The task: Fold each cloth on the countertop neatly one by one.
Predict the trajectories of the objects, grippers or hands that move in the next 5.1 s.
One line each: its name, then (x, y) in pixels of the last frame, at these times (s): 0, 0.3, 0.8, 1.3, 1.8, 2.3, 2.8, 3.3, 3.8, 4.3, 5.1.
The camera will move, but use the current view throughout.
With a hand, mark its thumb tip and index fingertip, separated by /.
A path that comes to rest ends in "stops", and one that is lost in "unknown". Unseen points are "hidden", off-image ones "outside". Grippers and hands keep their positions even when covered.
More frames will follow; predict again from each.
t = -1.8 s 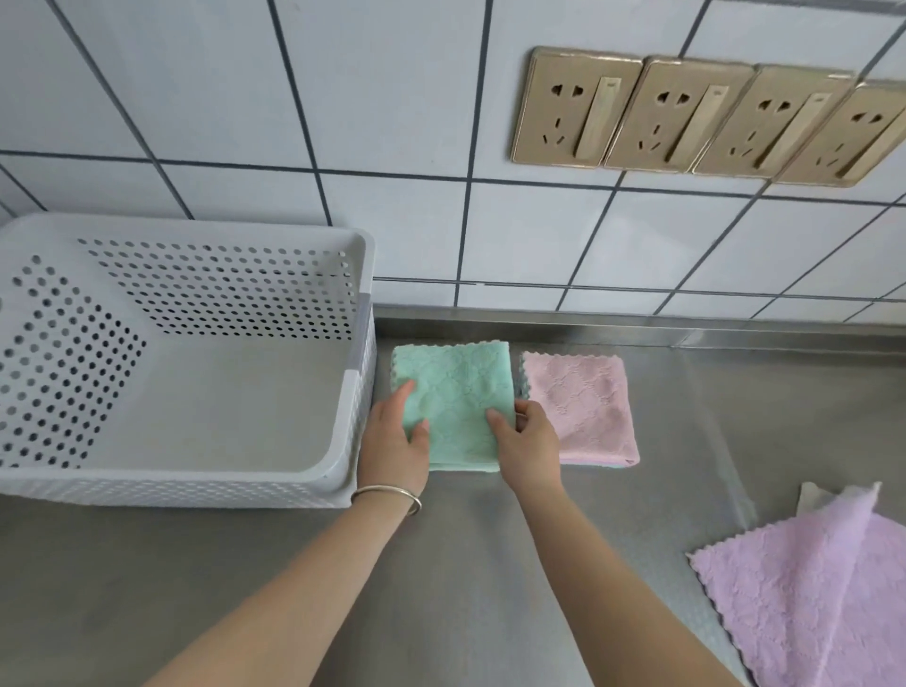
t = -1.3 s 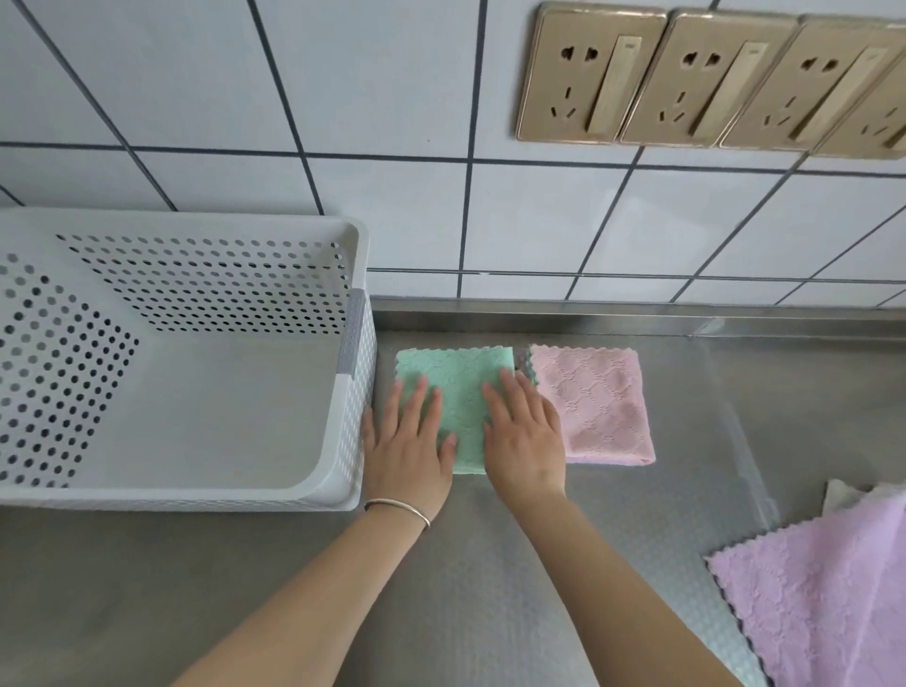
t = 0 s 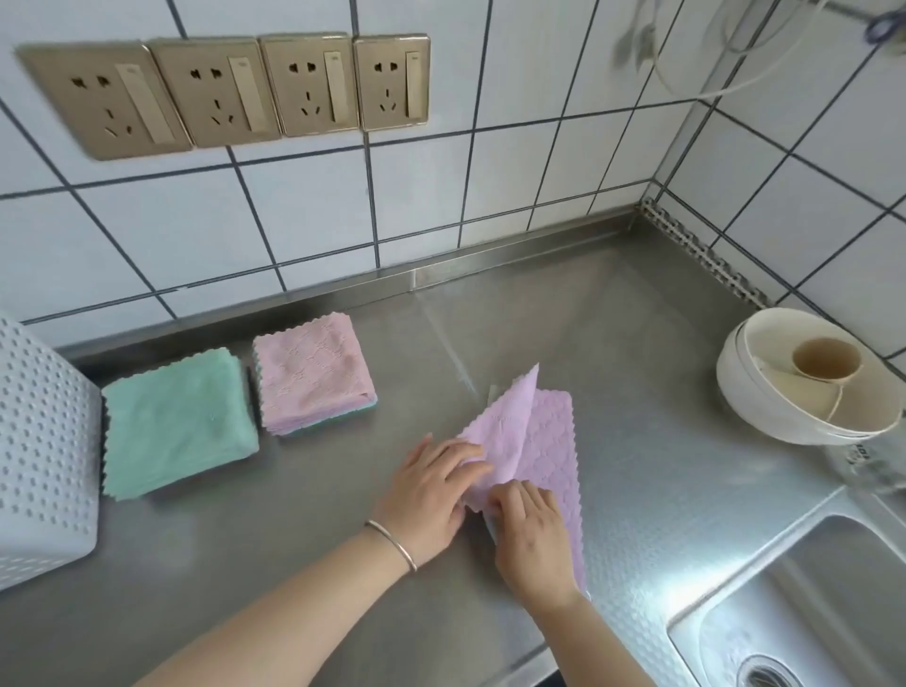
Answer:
lilac and grey cloth: (531, 460) (473, 448) (335, 429) (244, 449) (324, 595) (321, 585) (316, 589) (310, 593) (308, 587) (324, 570) (250, 576)
left hand: (457, 504)/(482, 476) (400, 465)/(412, 455) (5, 416)/(1, 421) outside outside (96, 628)/(90, 654) (130, 612)/(109, 603) (116, 617)/(105, 626) (112, 618)/(104, 625) (252, 617)/(261, 576) (217, 566)/(210, 613)
right hand: (500, 503)/(495, 507) (480, 520)/(476, 512) (417, 410)/(413, 429) (301, 477)/(328, 506) (406, 656)/(405, 657) (383, 536)/(390, 559) (370, 516)/(386, 525) (367, 512)/(382, 509) (357, 492)/(369, 502) (363, 509)/(384, 506) (213, 658)/(196, 649)

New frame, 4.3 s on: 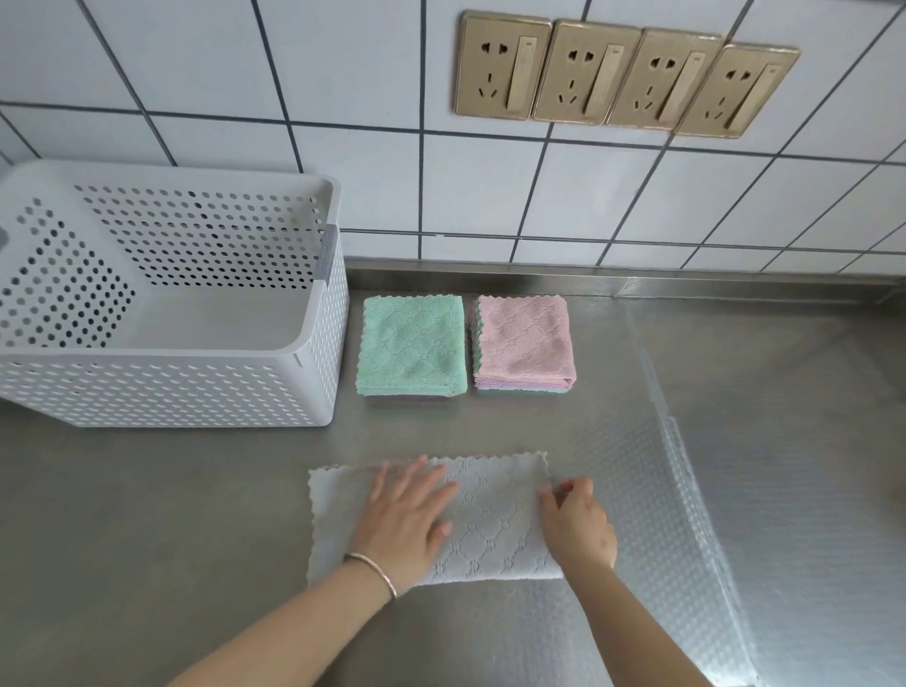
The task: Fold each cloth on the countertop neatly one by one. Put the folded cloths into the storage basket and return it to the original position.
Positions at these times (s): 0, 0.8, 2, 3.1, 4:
lilac and grey cloth: (453, 518) (390, 509) (374, 524) (530, 305) (537, 322)
pink-topped stack of folded cloths: (522, 343) (522, 343) (522, 343) hidden (530, 369)
left hand: (445, 533)/(450, 502) (448, 480)/(439, 516) (370, 532)/(345, 478) (495, 323)/(486, 290) (521, 336)/(483, 305)
right hand: (548, 484)/(562, 490) (439, 553)/(433, 539) (388, 531)/(412, 492) (567, 319)/(590, 301) (558, 313)/(558, 352)

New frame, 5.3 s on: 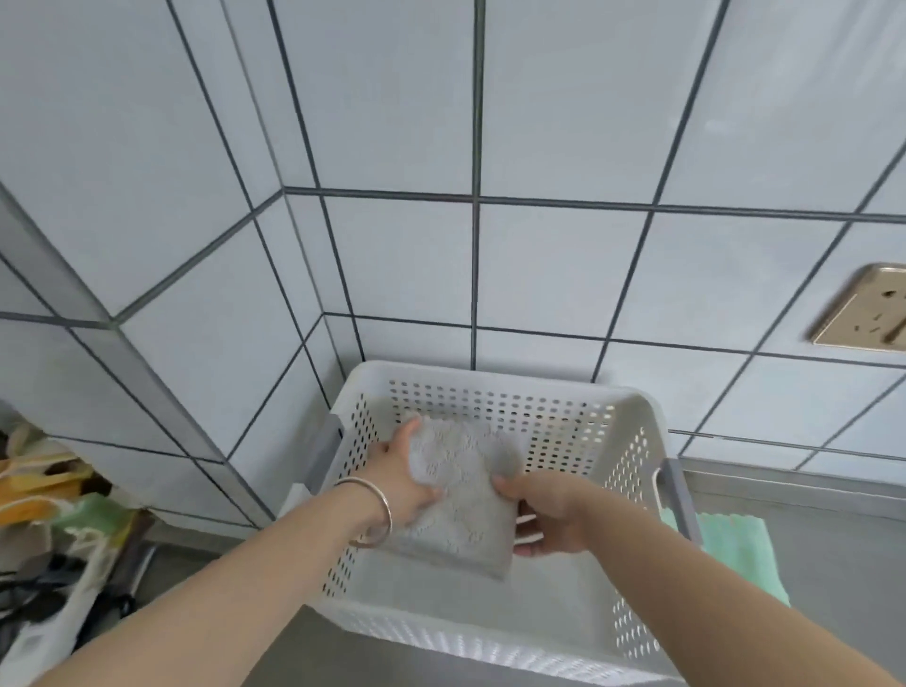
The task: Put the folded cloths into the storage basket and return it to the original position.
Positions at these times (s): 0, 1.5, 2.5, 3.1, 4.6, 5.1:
green cloth: (736, 555) (736, 555) (736, 555) (695, 574) (497, 464) (506, 486)
lilac and grey cloth: (460, 493) (421, 504) (403, 481) stops
pink-topped stack of folded cloths: (456, 531) hidden hidden (404, 529) stops
green-topped stack of folded cloths: (745, 569) (745, 569) (745, 569) (704, 602) (498, 492) (506, 511)
left hand: (439, 487)/(421, 412) (400, 539)/(407, 456) (701, 407)/(707, 367) (677, 556)/(613, 541) (433, 434)/(424, 454) unknown
right hand: (488, 485)/(489, 506) (417, 502)/(430, 460) (736, 394)/(711, 389) (737, 543)/(747, 569) (543, 443)/(530, 449) unknown

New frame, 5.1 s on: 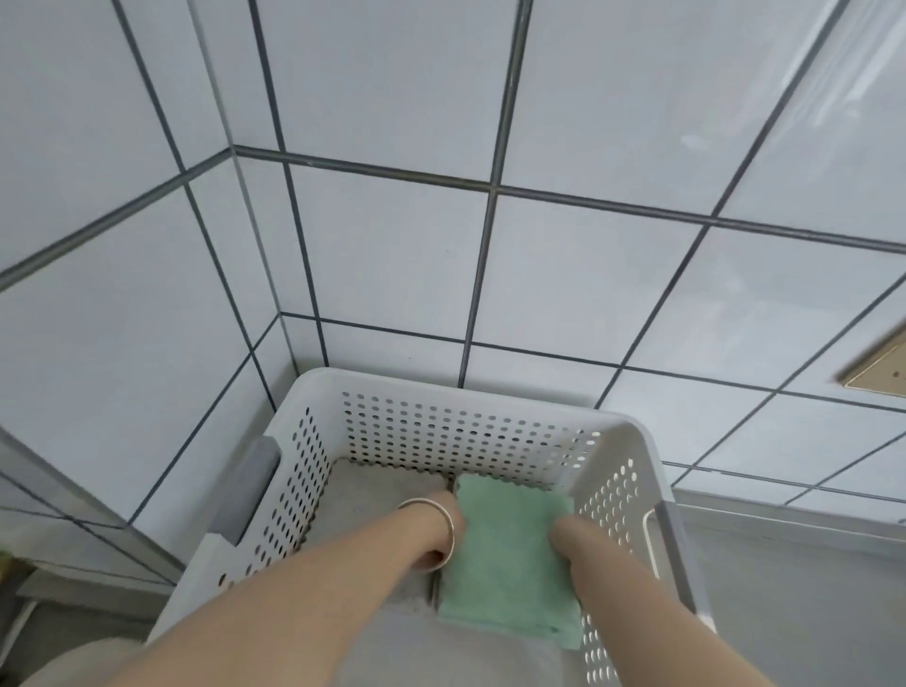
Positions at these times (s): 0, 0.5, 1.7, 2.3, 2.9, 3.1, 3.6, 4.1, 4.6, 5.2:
green cloth: (497, 539) (500, 553) (498, 561) (498, 561) outside outside outside hidden hidden hidden
lilac and grey cloth: (365, 503) (365, 503) (365, 503) (365, 503) (464, 594) (514, 673) outside outside hidden hidden
pink-topped stack of folded cloths: (368, 577) (368, 577) (368, 577) (368, 577) (459, 684) outside outside outside hidden hidden
green-topped stack of folded cloths: (497, 572) (498, 582) (496, 592) (496, 592) outside outside outside hidden hidden hidden
white perforated storage basket: (446, 545) (446, 545) (450, 574) (456, 590) outside outside hidden hidden hidden hidden

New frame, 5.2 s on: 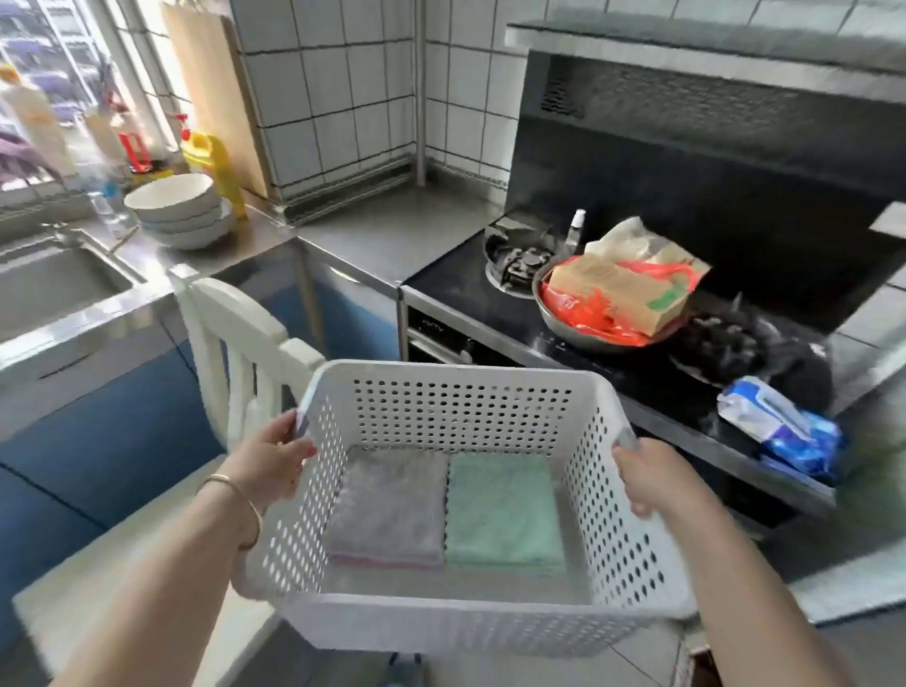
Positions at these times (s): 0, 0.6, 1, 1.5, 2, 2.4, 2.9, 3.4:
green cloth: (503, 510) (521, 330) (446, 260) (404, 217) (402, 216) (412, 205) (421, 195) (422, 192)
lilac and grey cloth: (389, 506) (440, 309) (375, 249) (357, 220) (364, 219) (375, 210) (386, 202) (388, 200)
pink-topped stack of folded cloths: (385, 550) (434, 345) (374, 284) (365, 250) (374, 247) (384, 237) (395, 227) (397, 225)
green-topped stack of folded cloths: (504, 535) (520, 352) (449, 281) (411, 232) (409, 229) (419, 219) (427, 208) (428, 206)
white perforated storage basket: (460, 510) (493, 301) (415, 231) (390, 195) (393, 195) (404, 186) (413, 178) (415, 176)
left hand: (309, 440)/(320, 414) (407, 242)/(400, 239) (327, 196)/(330, 195) (311, 191)/(311, 182) (328, 192)/(326, 181) (342, 184)/(341, 171) (358, 173)/(351, 167) (356, 168)/(349, 169)
right hand: (625, 455)/(618, 471) (608, 281)/(610, 286) (505, 205)/(506, 207) (444, 160)/(441, 163) (435, 159)/(428, 163) (452, 157)/(452, 163) (470, 153)/(473, 163) (468, 143)/(473, 151)

